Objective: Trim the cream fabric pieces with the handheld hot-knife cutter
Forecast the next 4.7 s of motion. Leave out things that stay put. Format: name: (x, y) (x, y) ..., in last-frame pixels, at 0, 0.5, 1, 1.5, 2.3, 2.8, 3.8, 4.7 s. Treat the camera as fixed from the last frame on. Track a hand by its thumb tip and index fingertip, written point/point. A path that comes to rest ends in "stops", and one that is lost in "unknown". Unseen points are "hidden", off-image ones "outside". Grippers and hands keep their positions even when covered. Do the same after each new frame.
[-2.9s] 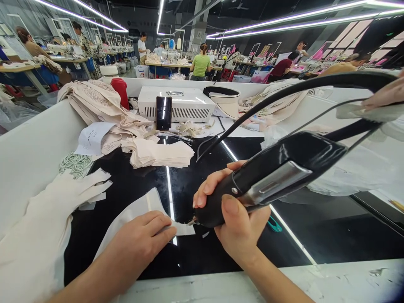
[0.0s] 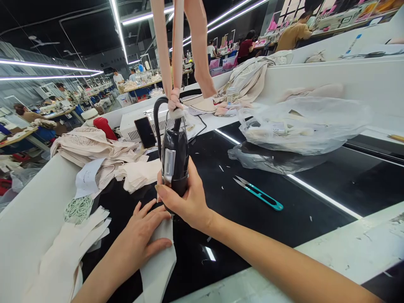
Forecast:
black handheld hot-knife cutter: (175, 164) (173, 165) (175, 173) (177, 179) (194, 177) (207, 182) (163, 162) (176, 161)
cream fabric piece: (158, 257) (157, 259) (157, 263) (157, 268) (157, 256) (157, 259) stops
left hand: (165, 237)/(171, 219) (166, 237)/(170, 220) (164, 237)/(174, 211) (167, 235)/(173, 208) (147, 243)/(165, 240) (151, 226)/(165, 221) (146, 233)/(163, 222) (147, 237)/(166, 228)
right hand: (153, 184)/(172, 175) (152, 185)/(169, 176) (151, 194)/(171, 183) (150, 204)/(168, 189) (162, 207)/(178, 184) (182, 209)/(188, 187) (138, 181)/(153, 166) (148, 184)/(165, 166)

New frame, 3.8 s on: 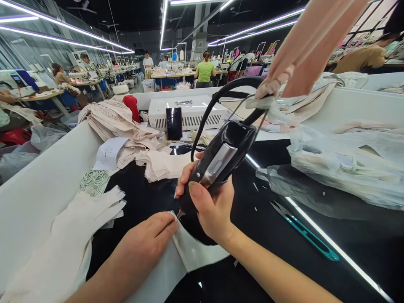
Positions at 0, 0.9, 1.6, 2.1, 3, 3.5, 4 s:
black handheld hot-knife cutter: (218, 164) (235, 167) (218, 176) (224, 179) (252, 187) (235, 184) (222, 182)
cream fabric piece: (172, 261) (172, 264) (170, 269) (169, 269) (156, 248) (153, 247) (151, 248)
left hand: (160, 230)/(179, 223) (161, 234)/(181, 231) (164, 244)/(186, 244) (155, 242)/(181, 244) (187, 261)/(200, 257) stops
right hand: (183, 178)/(197, 164) (210, 190)/(217, 169) (195, 194)/(210, 184) (208, 201)/(224, 191) (239, 220)/(261, 207) (218, 214)/(237, 202) (206, 206)/(221, 196)

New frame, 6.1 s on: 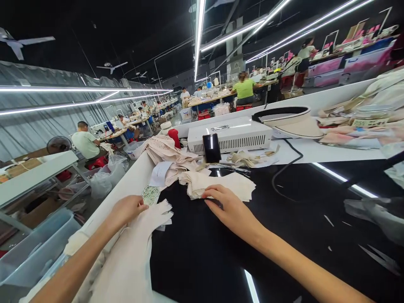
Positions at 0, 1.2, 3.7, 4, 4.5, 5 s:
black handheld hot-knife cutter: outside outside outside outside outside (394, 254)
cream fabric piece: (136, 240) (201, 252) (215, 249) (212, 247) stops
left hand: (148, 205)/(145, 202) (210, 223)/(203, 232) (234, 289)/(239, 286) outside (249, 297)/outside (253, 297)/outside
right hand: (207, 199)/(201, 199) (202, 248)/(207, 248) outside (373, 206)/(392, 186) (319, 284)/(333, 232) (287, 264)/(306, 216)

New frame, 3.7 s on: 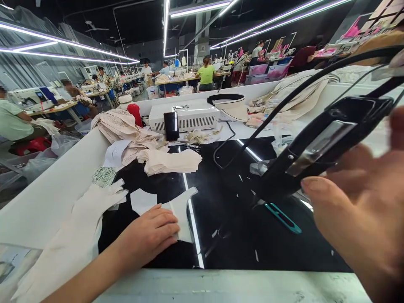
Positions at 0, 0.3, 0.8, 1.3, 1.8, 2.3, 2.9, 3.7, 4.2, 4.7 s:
black handheld hot-knife cutter: (319, 147) (294, 146) (268, 191) (248, 187) (248, 191) (242, 189) stops
left hand: (176, 236)/(180, 232) (188, 247)/(184, 243) (186, 237)/(190, 240) (188, 237)/(193, 240) (186, 232)/(191, 241) (182, 240)/(193, 239) (180, 241)/(191, 240) (176, 238)/(191, 240) stops
right hand: (293, 170)/(353, 113) (264, 157)/(275, 144) (223, 218)/(239, 180) (206, 209)/(226, 171) (205, 212)/(226, 168) (203, 210)/(223, 168) (203, 210)/(224, 168) (200, 207)/(224, 179) (202, 206)/(221, 190) (199, 207)/(221, 175)

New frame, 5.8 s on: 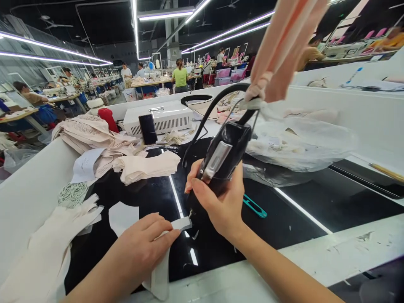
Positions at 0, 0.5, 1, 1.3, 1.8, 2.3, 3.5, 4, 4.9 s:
black handheld hot-knife cutter: (219, 164) (211, 166) (220, 162) (212, 166) (218, 168) (221, 169) (204, 168) (216, 166) (223, 172)
left hand: (167, 237)/(179, 234) (176, 230)/(184, 222) (176, 232)/(183, 221) (177, 233)/(183, 221) (176, 232)/(184, 219) (166, 236)/(176, 230) (165, 241)/(175, 234) stops
right hand: (187, 175)/(209, 157) (183, 179)/(202, 156) (187, 176)/(205, 151) (184, 178)/(202, 153) (186, 183)/(207, 164) (188, 185)/(207, 156) (172, 182)/(191, 159) (183, 180)/(202, 164) (184, 189)/(208, 171)

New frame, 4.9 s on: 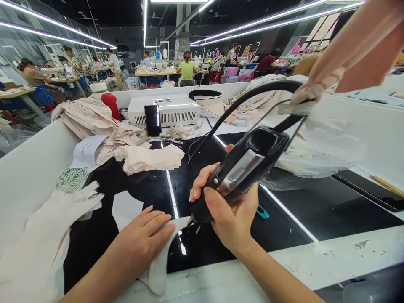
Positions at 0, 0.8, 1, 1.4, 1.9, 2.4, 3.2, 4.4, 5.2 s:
black handheld hot-knife cutter: (243, 170) (256, 192) (259, 196) (261, 205) (261, 192) (219, 180) (218, 185) (195, 169) (255, 188)
cream fabric piece: (143, 226) (145, 225) (145, 224) (143, 224) (144, 228) (146, 225) (148, 228) (153, 232) (152, 236)
left hand: (165, 234)/(173, 228) (140, 241)/(166, 229) (140, 242)/(163, 232) (164, 247)/(173, 232) (173, 262)/(175, 235) (173, 266)/(174, 236) (162, 267)/(168, 242) (131, 249)/(156, 240) (155, 248)/(158, 241)
right hand: (199, 184)/(223, 168) (197, 203)/(232, 174) (198, 207)/(233, 183) (196, 211)/(230, 193) (194, 206)/(232, 175) (177, 192)/(202, 167) (169, 201)/(199, 177) (162, 183)/(186, 162) (200, 202)/(229, 180)

